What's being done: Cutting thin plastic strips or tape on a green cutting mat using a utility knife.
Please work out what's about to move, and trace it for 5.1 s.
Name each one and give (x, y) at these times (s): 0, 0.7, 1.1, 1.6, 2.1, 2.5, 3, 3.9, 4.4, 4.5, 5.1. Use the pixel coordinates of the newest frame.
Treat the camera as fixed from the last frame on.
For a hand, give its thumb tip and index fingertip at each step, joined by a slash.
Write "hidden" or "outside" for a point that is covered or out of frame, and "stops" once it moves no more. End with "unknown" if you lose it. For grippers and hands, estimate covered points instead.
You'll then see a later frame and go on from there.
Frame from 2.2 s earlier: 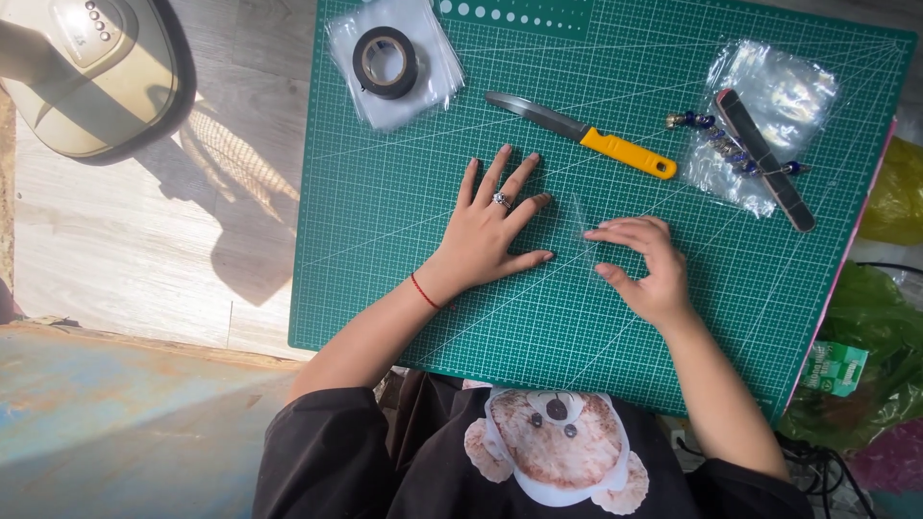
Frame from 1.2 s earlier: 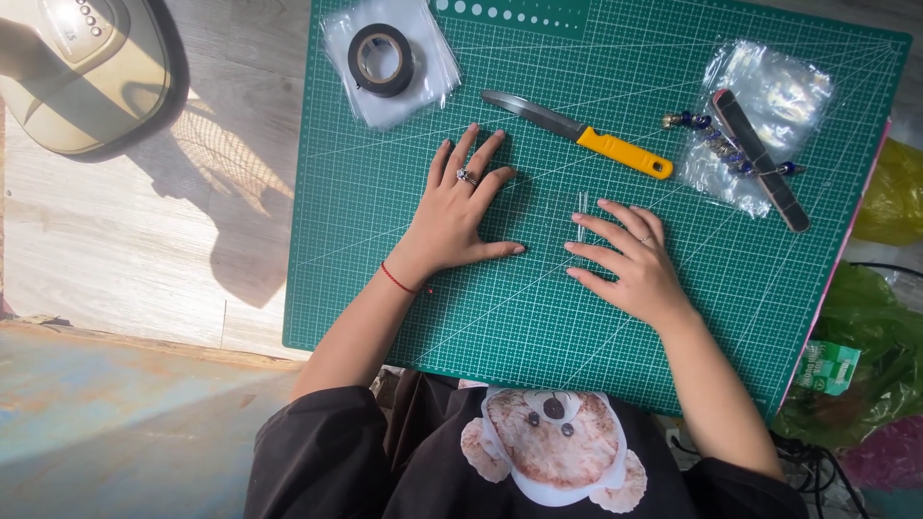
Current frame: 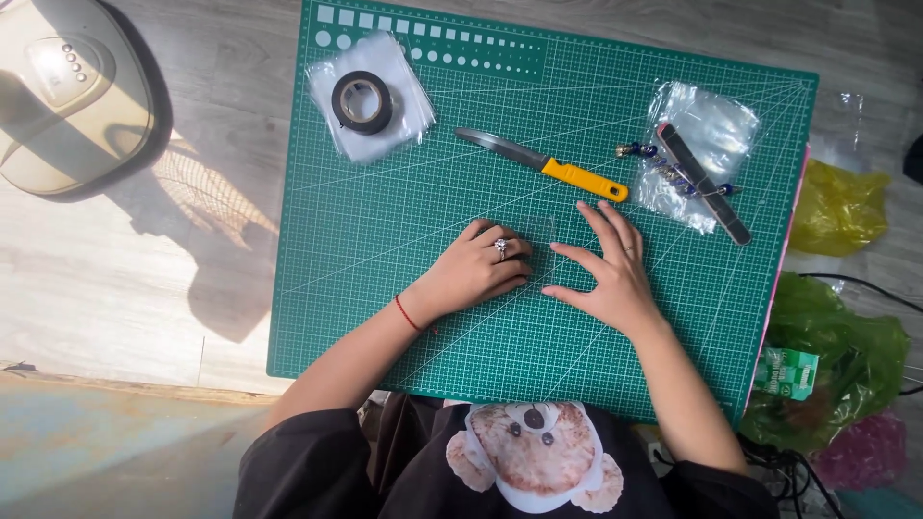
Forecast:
yellow-handled knife: (544, 164) (544, 164) (544, 164) (595, 206) (609, 337) (584, 314) (572, 293) (564, 279) (556, 259) (555, 254) (568, 225)
small clear plastic bag: (537, 252) (542, 258) (543, 257) (541, 252) (539, 247) (541, 247) (541, 244) (536, 236) stops
left hand: (531, 276)/(521, 270) (528, 283)/(545, 268) (528, 286)/(540, 272) (535, 266)/(541, 254) (539, 261)/(543, 244) (547, 267)/(540, 244) (548, 268)/(543, 236) (548, 268)/(543, 217) (545, 271)/(542, 219) (545, 272)/(545, 217) (540, 278)/(550, 219)
right hand: (543, 289)/(552, 248) (543, 296)/(551, 224) (564, 260)/(568, 201) (600, 244)/(598, 212) (622, 359)/(612, 340) (594, 341)/(587, 320) (578, 317)/(571, 297) (570, 306)/(569, 288) (559, 281)/(555, 263) (558, 277)/(554, 259) (548, 259)/(558, 233)

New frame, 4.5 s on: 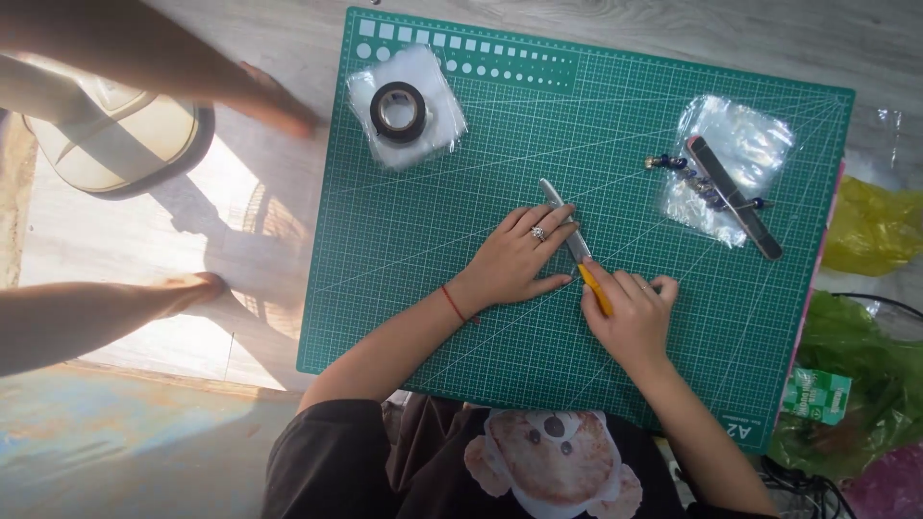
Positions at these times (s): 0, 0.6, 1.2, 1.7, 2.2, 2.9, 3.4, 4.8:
yellow-handled knife: (584, 262) (598, 234) stops
left hand: (574, 280)/(576, 226) (568, 286)/(581, 228) (567, 290)/(579, 231) (561, 231)/(579, 231) (553, 226)/(593, 241) (403, 136)/(380, 82) (380, 151)/(357, 90) (415, 130)/(394, 125)
right hand: (586, 286)/(583, 267) (577, 268)/(587, 242) outside (774, 372)/(798, 379) (773, 334)/(769, 268) (436, 92)/(437, 93) (420, 94)/(430, 65) (443, 88)/(432, 47)

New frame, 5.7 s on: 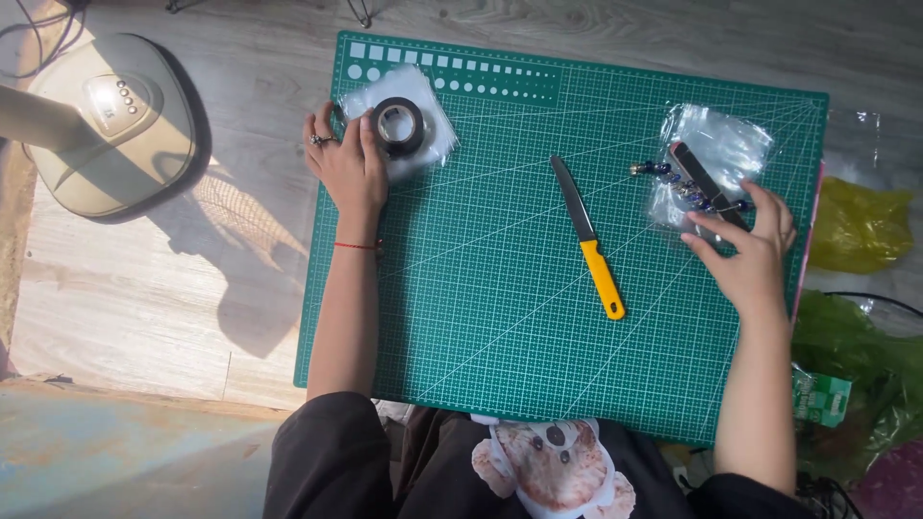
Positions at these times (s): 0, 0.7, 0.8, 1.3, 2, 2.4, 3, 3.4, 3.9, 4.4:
left hand: (364, 125)/(373, 114) (298, 128)/(289, 109) (315, 120)/(298, 104) (382, 127)/(354, 90) (389, 133)/(368, 99) (396, 136)/(370, 100) (400, 136)/(369, 101) (398, 134)/(371, 105) (393, 135)/(373, 99) (364, 124)/(331, 80)
right hand: (687, 241)/(693, 218) (699, 224)/(699, 217) (701, 224)/(702, 216) (458, 234)/(454, 221) (430, 197)/(428, 180) (424, 164)/(442, 147) (430, 147)/(431, 105) (432, 136)/(428, 121) (423, 106)/(419, 73) (426, 84)/(416, 61)

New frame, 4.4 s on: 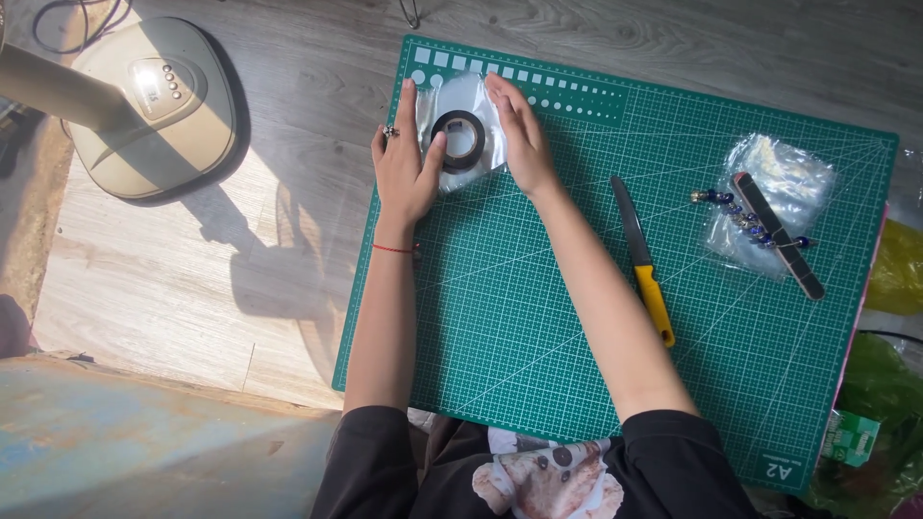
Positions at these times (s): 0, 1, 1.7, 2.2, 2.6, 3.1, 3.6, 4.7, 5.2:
small clear plastic bag: hidden hidden hidden hidden (775, 230) (765, 226) (784, 218) (825, 232) (726, 258)
left hand: (438, 133)/(408, 85) (457, 67)/(445, 86) (727, 294)/(735, 267) (750, 285)/(762, 249) (742, 284)/(763, 247) (733, 291)/(748, 249) (732, 289)/(774, 241) (730, 290)/(741, 247) (754, 268)/(765, 243)
right hand: (506, 97)/(492, 71) (463, 224)/(463, 189) (777, 271)/(822, 251) (779, 262)/(809, 250) (775, 258)/(809, 230) (783, 249)/(805, 249) (811, 233)/(837, 216) (847, 268)/(851, 260) (742, 320)/(724, 309)

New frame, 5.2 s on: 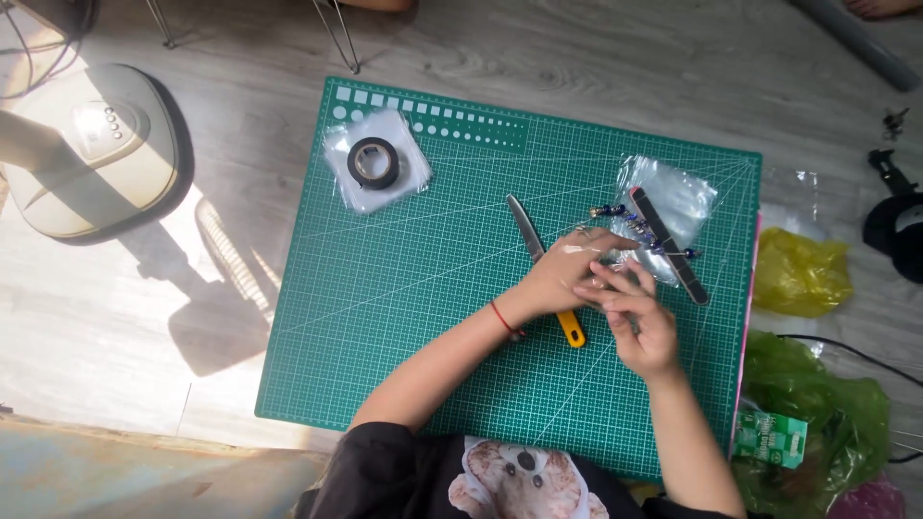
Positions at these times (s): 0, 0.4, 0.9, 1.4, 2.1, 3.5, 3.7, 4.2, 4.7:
yellow-handled knife: (541, 259) (541, 259) (541, 259) (551, 270) (596, 238) (591, 233) stops
small clear plastic bag: (594, 259) (511, 310) (505, 316) (501, 278) (523, 281) (517, 275) stops
left hand: (630, 270)/(641, 249) (516, 274)/(533, 259) (479, 261)/(478, 254) (465, 268)/(470, 228) (475, 273)/(490, 271) (477, 278)/(462, 209) (473, 276)/(459, 208) (478, 275)/(469, 217) (505, 306)/(506, 293)
right hand: (611, 314)/(598, 306) (530, 325)/(526, 322) (529, 318)/(523, 319) (541, 325)/(530, 330) (548, 298)/(542, 295) (522, 309)/(515, 298) stops

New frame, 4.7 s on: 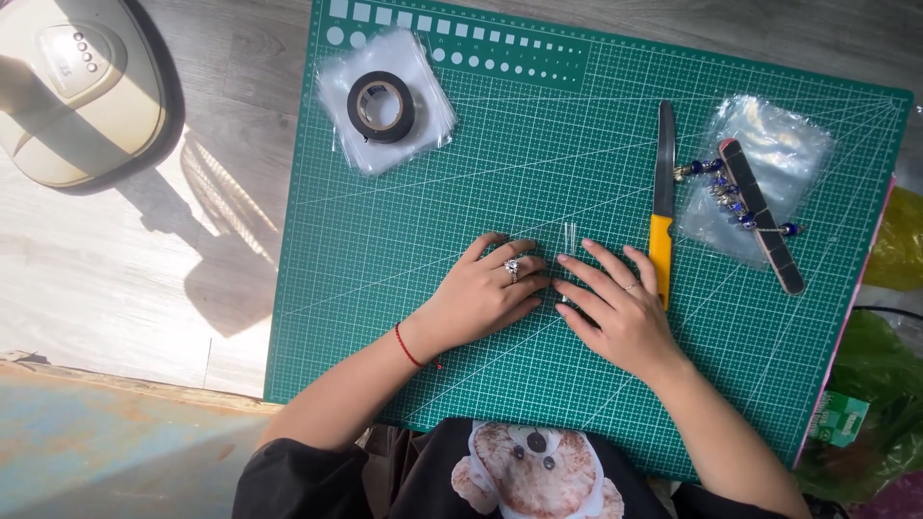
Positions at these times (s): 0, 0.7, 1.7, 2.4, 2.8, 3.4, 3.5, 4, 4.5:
yellow-handled knife: (662, 216) (662, 216) (662, 216) (641, 321) (614, 356) (585, 302) (588, 304) (593, 311) (596, 309)
small clear plastic bag: (552, 262) (549, 272) (548, 265) (535, 245) (534, 242) stops
left hand: (541, 298)/(543, 283) (544, 298)/(546, 284) (551, 302)/(567, 279) (543, 273)/(553, 240) (547, 273)/(552, 240) (550, 276)/(551, 230) (551, 277)/(549, 227) (552, 280)/(545, 222) (553, 281)/(544, 218)
right hand: (555, 306)/(557, 288) (564, 289)/(574, 264) (565, 296)/(573, 225) (641, 353)/(641, 322) (621, 379)/(611, 352) (592, 336)/(584, 308) (595, 338)/(587, 310) (599, 342)/(593, 318) (602, 339)/(596, 315)

